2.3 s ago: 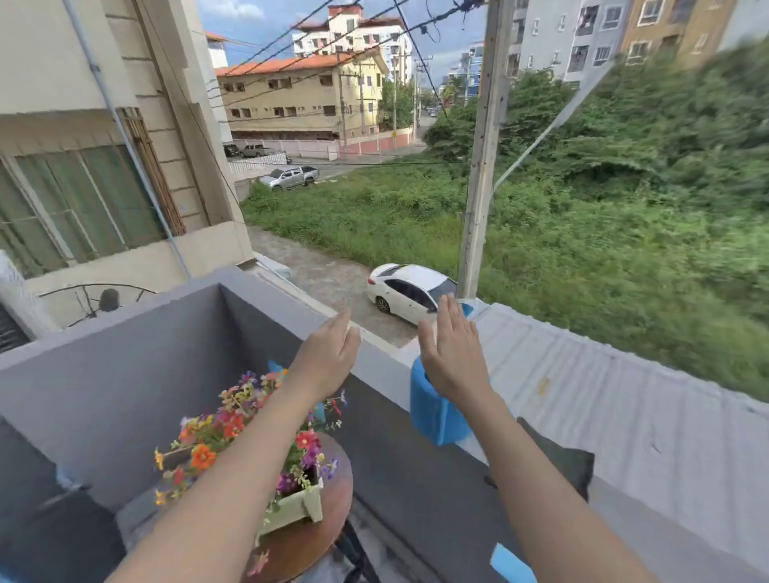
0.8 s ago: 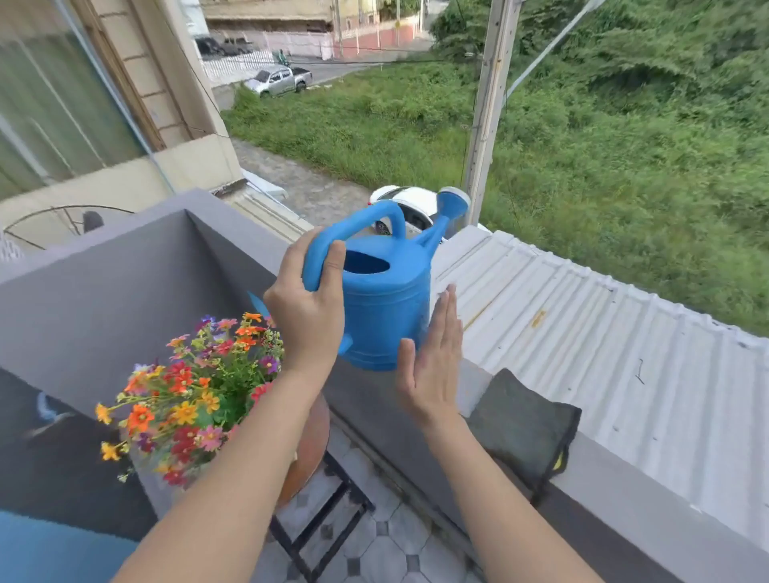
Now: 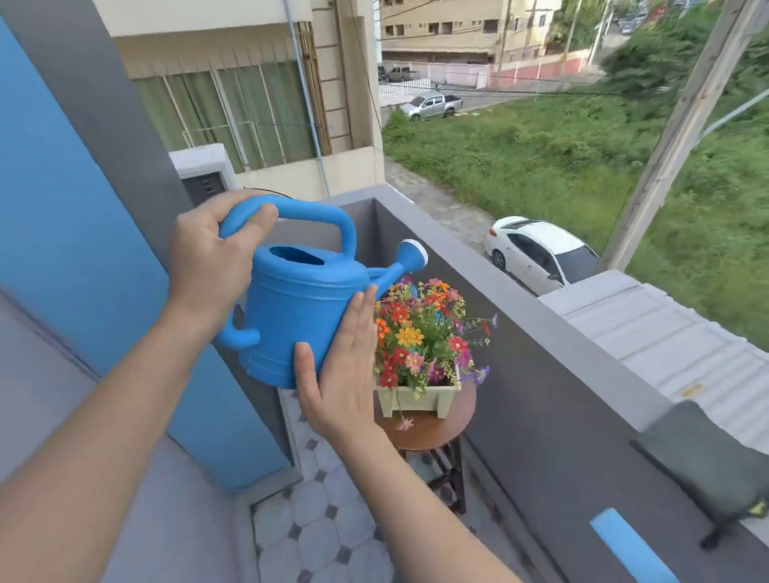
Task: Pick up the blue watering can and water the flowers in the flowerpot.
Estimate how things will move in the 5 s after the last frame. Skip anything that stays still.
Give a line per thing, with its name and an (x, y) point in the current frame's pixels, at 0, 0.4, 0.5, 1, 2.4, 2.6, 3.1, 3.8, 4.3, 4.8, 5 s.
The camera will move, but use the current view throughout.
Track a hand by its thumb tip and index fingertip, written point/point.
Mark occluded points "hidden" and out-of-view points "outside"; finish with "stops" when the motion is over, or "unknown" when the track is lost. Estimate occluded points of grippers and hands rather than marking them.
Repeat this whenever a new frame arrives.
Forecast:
blue watering can: (303, 315) (232, 342) (227, 340) (214, 355) (232, 310) (208, 311) (224, 295) (214, 294) (210, 308) (220, 296) (206, 314)
left hand: (266, 202)/(275, 201) (232, 217)/(237, 216) (229, 213)/(236, 214) (241, 206)/(245, 208) (272, 173)/(273, 178) (264, 182)/(266, 181) (261, 163)/(263, 163) (251, 157)/(255, 161) (259, 172)/(264, 177) (246, 162)/(246, 165) (253, 183)/(255, 187)
right hand: (303, 339)/(359, 289) (235, 379)/(300, 317) (230, 378)/(296, 316) (215, 400)/(297, 321) (222, 343)/(313, 287) (210, 352)/(289, 292) (221, 330)/(305, 273) (225, 335)/(295, 268) (215, 354)/(297, 285) (230, 346)/(295, 271) (205, 368)/(286, 293)

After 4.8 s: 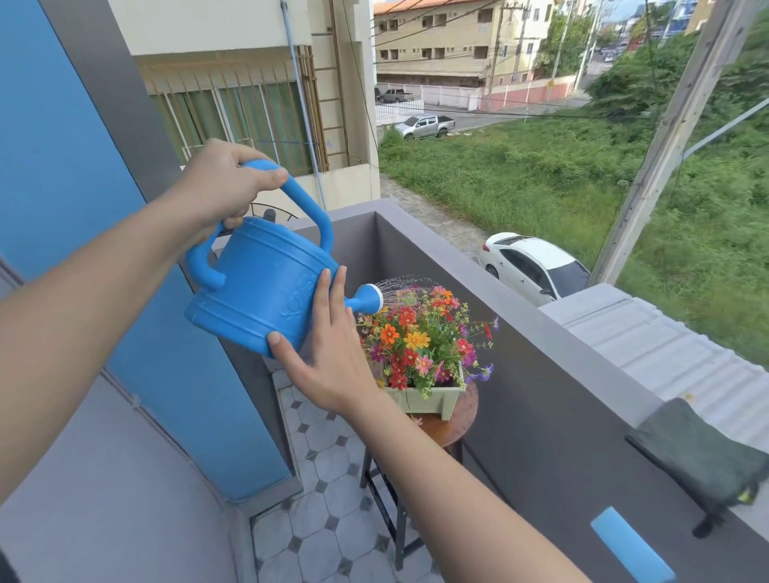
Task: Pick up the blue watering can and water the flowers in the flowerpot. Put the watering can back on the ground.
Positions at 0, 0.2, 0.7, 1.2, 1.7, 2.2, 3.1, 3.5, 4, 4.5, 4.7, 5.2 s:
blue watering can: (264, 288) (253, 304) (263, 307) (266, 316) (265, 306) (299, 298) (300, 331) (321, 344) (268, 404) (273, 515) (287, 542) (305, 555)
left hand: (287, 172)/(285, 175) (293, 190)/(293, 195) (285, 186)/(284, 189) (297, 189)/(299, 192) (300, 183)/(299, 185) (329, 177)/(328, 180) (291, 218)/(295, 220) (264, 283)/(267, 279) (223, 396)/(216, 398) (265, 522)/(268, 540) (286, 547)/(288, 568) (305, 567)/(311, 581)
right hand: (271, 334)/(326, 269) (251, 352)/(320, 288) (260, 347)/(310, 284) (245, 361)/(305, 289) (257, 350)/(308, 279) (292, 339)/(340, 273) (299, 366)/(334, 301) (316, 370)/(359, 317) (272, 441)/(296, 391) (281, 535)/(299, 499) (297, 556)/(311, 523) (311, 575)/(321, 539)

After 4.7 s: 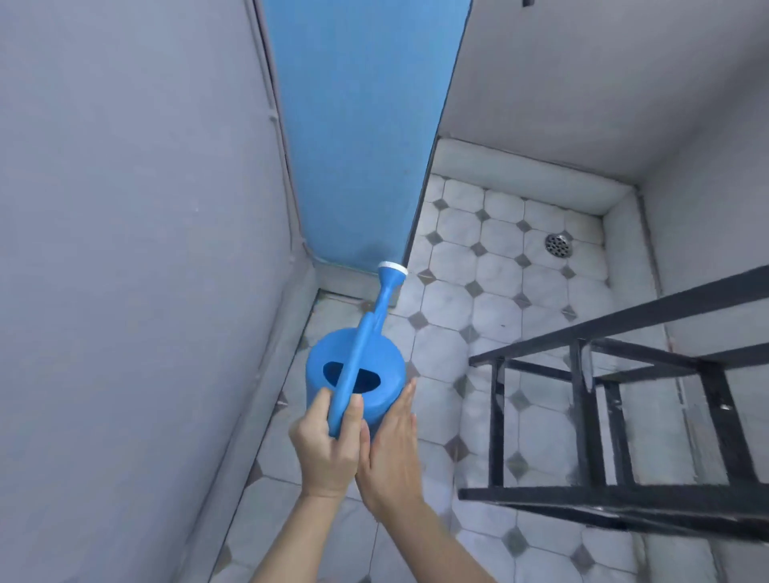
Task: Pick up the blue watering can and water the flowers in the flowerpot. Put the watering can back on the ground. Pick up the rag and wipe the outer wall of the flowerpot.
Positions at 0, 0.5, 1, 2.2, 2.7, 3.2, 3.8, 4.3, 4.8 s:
blue watering can: (356, 375) (360, 390) stops
left hand: (354, 395)/(340, 429) (355, 412)/(352, 431) (342, 433)/(335, 411) unknown
right hand: (366, 424)/(411, 381) (356, 422)/(393, 394) (374, 441)/(400, 403) unknown

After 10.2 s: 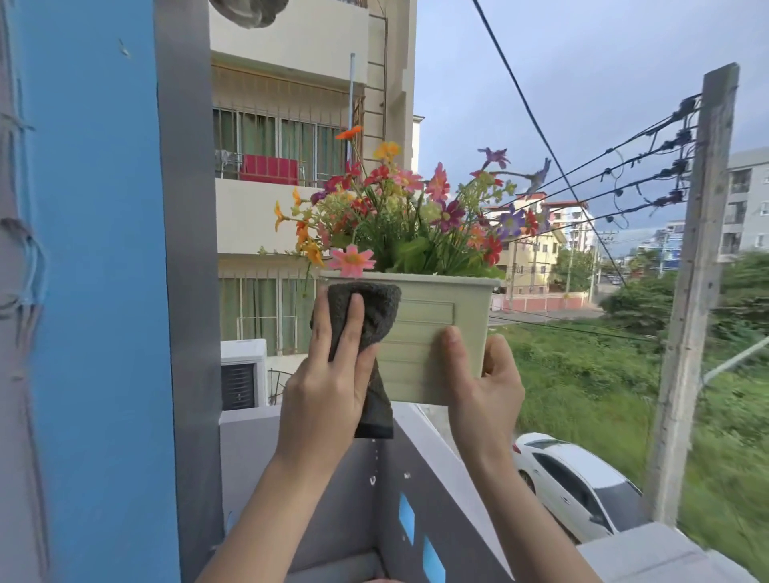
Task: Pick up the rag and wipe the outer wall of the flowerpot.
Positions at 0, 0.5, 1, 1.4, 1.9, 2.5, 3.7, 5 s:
dark gray rag: (364, 343) (356, 333) (410, 318) (350, 315) (361, 373) (376, 372) (359, 343) (340, 384)
pale green flowerpot with colorful flowers: (406, 307) (408, 328) (394, 318) (421, 309) (440, 311) (451, 328) (455, 335) (439, 336)
left hand: (370, 339)/(354, 298) (376, 317)/(360, 288) (400, 317)/(429, 285) (359, 323)/(367, 282) (370, 379)/(368, 339) (372, 357)/(372, 332) (360, 334)/(375, 290) (324, 328)/(338, 333)
right hand: (452, 333)/(459, 366) (451, 352)/(464, 387) (433, 349)/(453, 389) (460, 334)/(472, 372) (488, 340)/(481, 362) (500, 353)/(488, 354) (515, 361)/(486, 355) (512, 364)/(481, 348)

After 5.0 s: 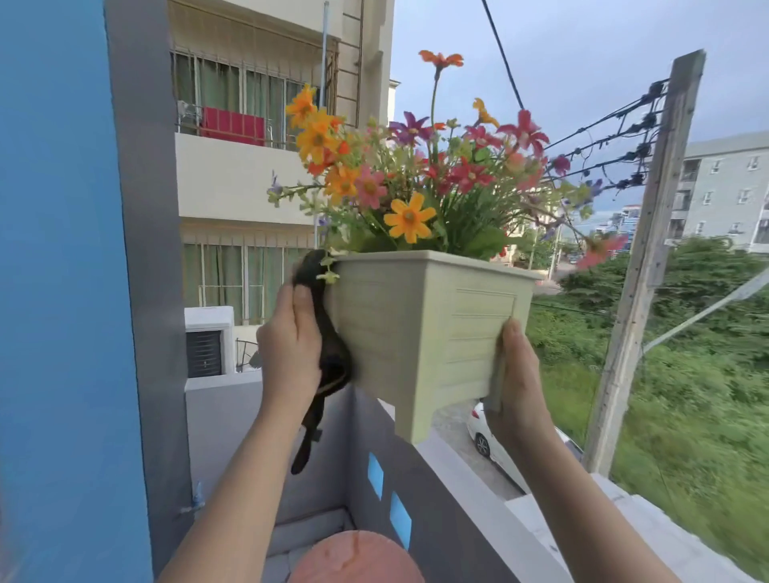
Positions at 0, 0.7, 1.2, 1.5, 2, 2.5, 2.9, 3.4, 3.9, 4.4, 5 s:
dark gray rag: (324, 343) (312, 371) (315, 356) (335, 365) (353, 396) (368, 381) (367, 386) (310, 341) (419, 328) (393, 349) (378, 320)
pale green flowerpot with colorful flowers: (427, 295) (377, 293) (386, 301) (409, 303) (431, 287) (447, 279) (451, 286) (477, 289) (481, 319) (490, 321) (488, 326)
left hand: (308, 284)/(321, 291) (322, 296)/(311, 297) (341, 302)/(305, 333) (320, 302)/(333, 328) (354, 373)/(336, 388) (380, 399)/(383, 357) (353, 413)/(395, 377) (330, 285)/(291, 281) (435, 377)/(433, 316) (407, 345)/(403, 300) (381, 306)/(377, 264)
right hand: (499, 320)/(465, 309) (455, 307)/(428, 339) (468, 322)/(399, 332) (418, 369)/(422, 323) (447, 355)/(442, 315) (459, 350)/(461, 308) (459, 351)/(471, 308) (493, 355)/(474, 327) (507, 383)/(471, 360) (556, 418)/(494, 383) (551, 425)/(483, 380)

